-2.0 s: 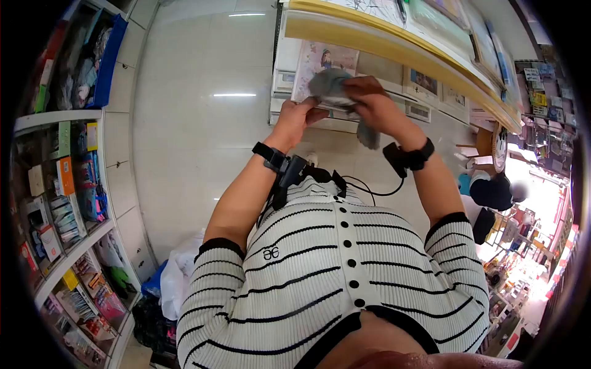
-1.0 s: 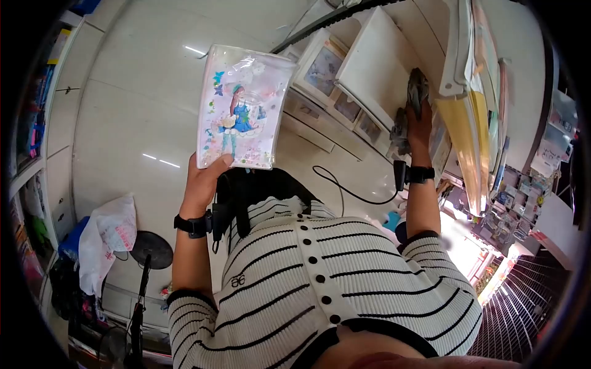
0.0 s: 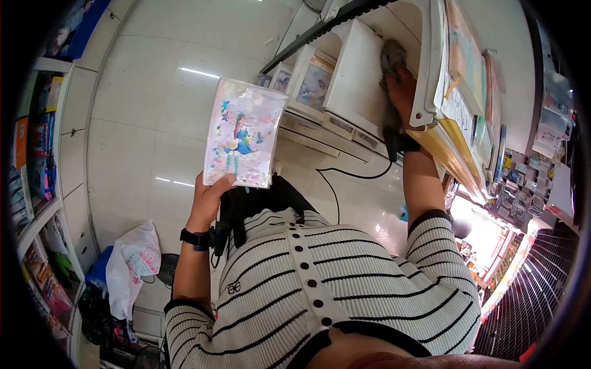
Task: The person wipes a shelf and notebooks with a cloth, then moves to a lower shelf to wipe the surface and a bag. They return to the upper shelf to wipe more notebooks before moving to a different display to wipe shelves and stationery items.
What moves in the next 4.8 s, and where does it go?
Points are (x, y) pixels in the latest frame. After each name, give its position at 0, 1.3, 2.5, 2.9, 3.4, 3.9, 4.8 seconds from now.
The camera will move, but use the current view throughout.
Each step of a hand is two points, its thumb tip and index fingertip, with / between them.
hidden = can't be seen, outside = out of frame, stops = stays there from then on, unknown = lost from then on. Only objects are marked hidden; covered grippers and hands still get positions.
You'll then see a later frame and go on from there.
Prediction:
gray and blue cloth: (392, 66) (335, 69) (371, 131) (370, 101) (365, 58) (345, 40) (317, 60)
pink notebook with a girl in a blue dress: (242, 135) (250, 130) (224, 120) (221, 120) (186, 136) (176, 127) (183, 119)
left hand: (230, 177)/(231, 162) (231, 172)/(234, 159) (199, 162)/(205, 159) (205, 165)/(206, 147) (186, 180)/(184, 164) (174, 171)/(175, 156) (177, 161)/(178, 144)
right hand: (390, 78)/(399, 68) (359, 93)/(356, 74) (376, 125)/(386, 111) (406, 111)/(414, 100) (365, 61)/(374, 43) (339, 42)/(351, 28) (329, 76)/(326, 50)

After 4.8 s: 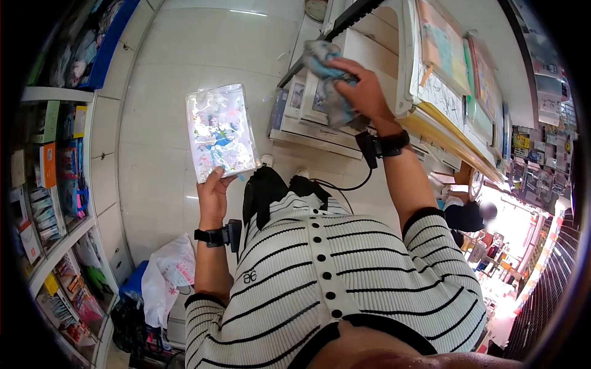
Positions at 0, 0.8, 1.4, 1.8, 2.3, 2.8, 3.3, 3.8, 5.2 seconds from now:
gray and blue cloth: (326, 72) (363, 65) (365, 123) (358, 144) (429, 179) (427, 204) (430, 191) (401, 183) outside
pink notebook with a girl in a blue dress: (221, 132) (227, 126) (295, 107) (341, 139) (359, 127) (362, 110) (364, 95) (366, 81) (366, 81)
left hand: (218, 168)/(217, 154) (222, 161)/(222, 149) (282, 144)/(285, 131) (331, 168)/(331, 155) (360, 154)/(358, 143) (377, 78)/(375, 78) (368, 90)/(367, 68) (272, 161)/(272, 166) (125, 144)/(123, 139)
right hand: (338, 84)/(332, 63) (366, 69)/(367, 52) (369, 129)/(366, 109) (369, 180)/(360, 167) (428, 189)/(435, 175) (428, 212)/(435, 200) (430, 204)/(437, 189) (405, 193)/(406, 180) outside

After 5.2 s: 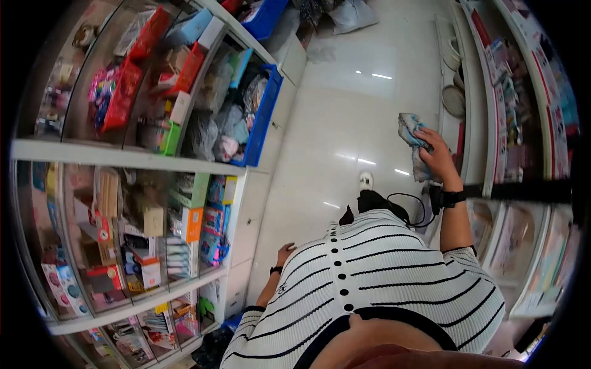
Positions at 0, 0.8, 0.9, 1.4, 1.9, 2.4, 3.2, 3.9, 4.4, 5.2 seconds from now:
gray and blue cloth: (413, 137) (376, 27) (377, 24) (375, 22) (366, 34) (367, 39) (367, 38) (351, 29) (346, 25) (284, 17)
clear plastic bag: (321, 52) (321, 52) (321, 52) (321, 52) (321, 52) (331, 36) (310, 26) (288, 18) (274, 25) (273, 30)
left hand: (296, 248)/(293, 241) (280, 87)/(283, 88) (285, 57)/(287, 58) (305, 43)/(305, 45) (318, 50)/(326, 48) (326, 38)/(326, 36) (311, 36)/(311, 36) (293, 27)/(296, 22) (278, 32)/(277, 30) (282, 38)/(280, 35)
right hand: (424, 151)/(417, 133) (383, 30)/(378, 23) (383, 28)/(378, 21) (380, 23)/(375, 21) (372, 35)/(367, 33) (373, 41)/(368, 38) (372, 40)/(368, 37) (358, 31)/(351, 28) (353, 26)/(347, 23) (289, 21)/(285, 18)

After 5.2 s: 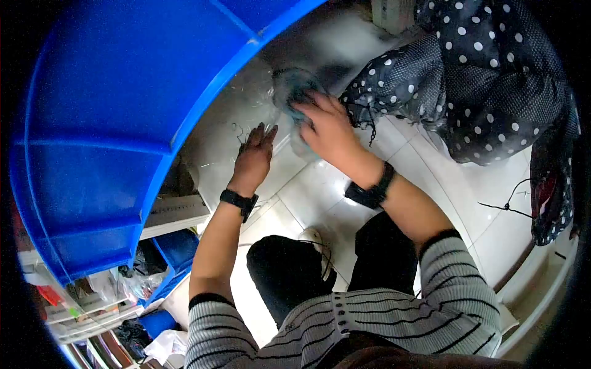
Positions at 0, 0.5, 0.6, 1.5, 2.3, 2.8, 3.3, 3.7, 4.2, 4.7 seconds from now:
gray and blue cloth: (295, 95) (311, 63) (331, 45) hidden hidden hidden (342, 57) (328, 92) (494, 280) hidden
left hand: (269, 148)/(272, 128) (279, 155)/(274, 123) (277, 156)/(276, 124) (276, 161)/(275, 126) (275, 163)/(275, 127) (276, 162)/(274, 126) (286, 152)/(292, 119) (304, 100)/(306, 81) (253, 288)/(266, 271) outside
right hand: (307, 124)/(296, 103) (301, 77)/(303, 68) (317, 61)/(322, 49) (348, 5)/outside (284, 11)/(289, 2) (311, 11)/(317, 8) (340, 76)/(344, 63) (329, 120)/(326, 102) (487, 305)/(500, 267) unknown

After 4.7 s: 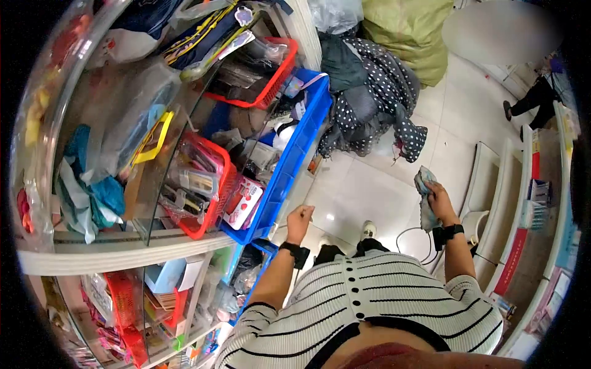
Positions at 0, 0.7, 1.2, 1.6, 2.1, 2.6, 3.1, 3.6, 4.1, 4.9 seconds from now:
gray and blue cloth: (426, 192) (407, 345) outside outside outside outside outside outside outside outside
left hand: (311, 209)/(310, 210) (303, 234)/(313, 228) (347, 267)/(352, 263) (378, 326)/(382, 323) (396, 347)/(398, 345) (405, 361)/(407, 359) outside outside outside outside
right hand: (432, 198)/(426, 183) (405, 351)/(417, 343) outside outside outside outside outside outside outside outside

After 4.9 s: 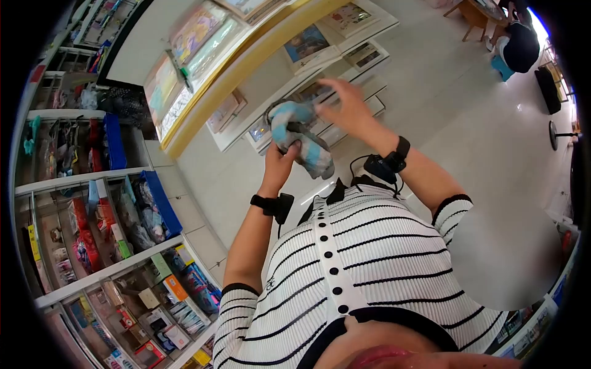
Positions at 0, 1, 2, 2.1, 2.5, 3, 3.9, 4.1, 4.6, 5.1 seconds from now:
gray and blue cloth: (297, 134) (419, 97) (354, 59) (336, 50) (276, 82) (328, 47) (284, 77) (303, 71) (354, 70) (319, 85)
blue portrait notebook with white border: (307, 44) (308, 43) (279, 101) (271, 122) (260, 158) (259, 175) (251, 174) (257, 131) (266, 76) (257, 80)
left hand: (297, 144)/(294, 135) (309, 63)/(283, 66) (273, 129)/(269, 128) (266, 149)/(263, 148) (262, 183)/(259, 180) (267, 198)/(263, 196) (262, 193)/(258, 191) (265, 148)/(260, 146) (273, 87)/(258, 83) (262, 148)/(270, 146)
right hand: (322, 104)/(328, 79) (425, 97)/(431, 82) (356, 64)/(352, 40) (332, 48)/(329, 21) (283, 93)/(269, 86) (292, 55)/(290, 51) (293, 76)/(279, 73) (311, 69)/(297, 61) (366, 69)/(351, 56) (345, 86)/(323, 77)

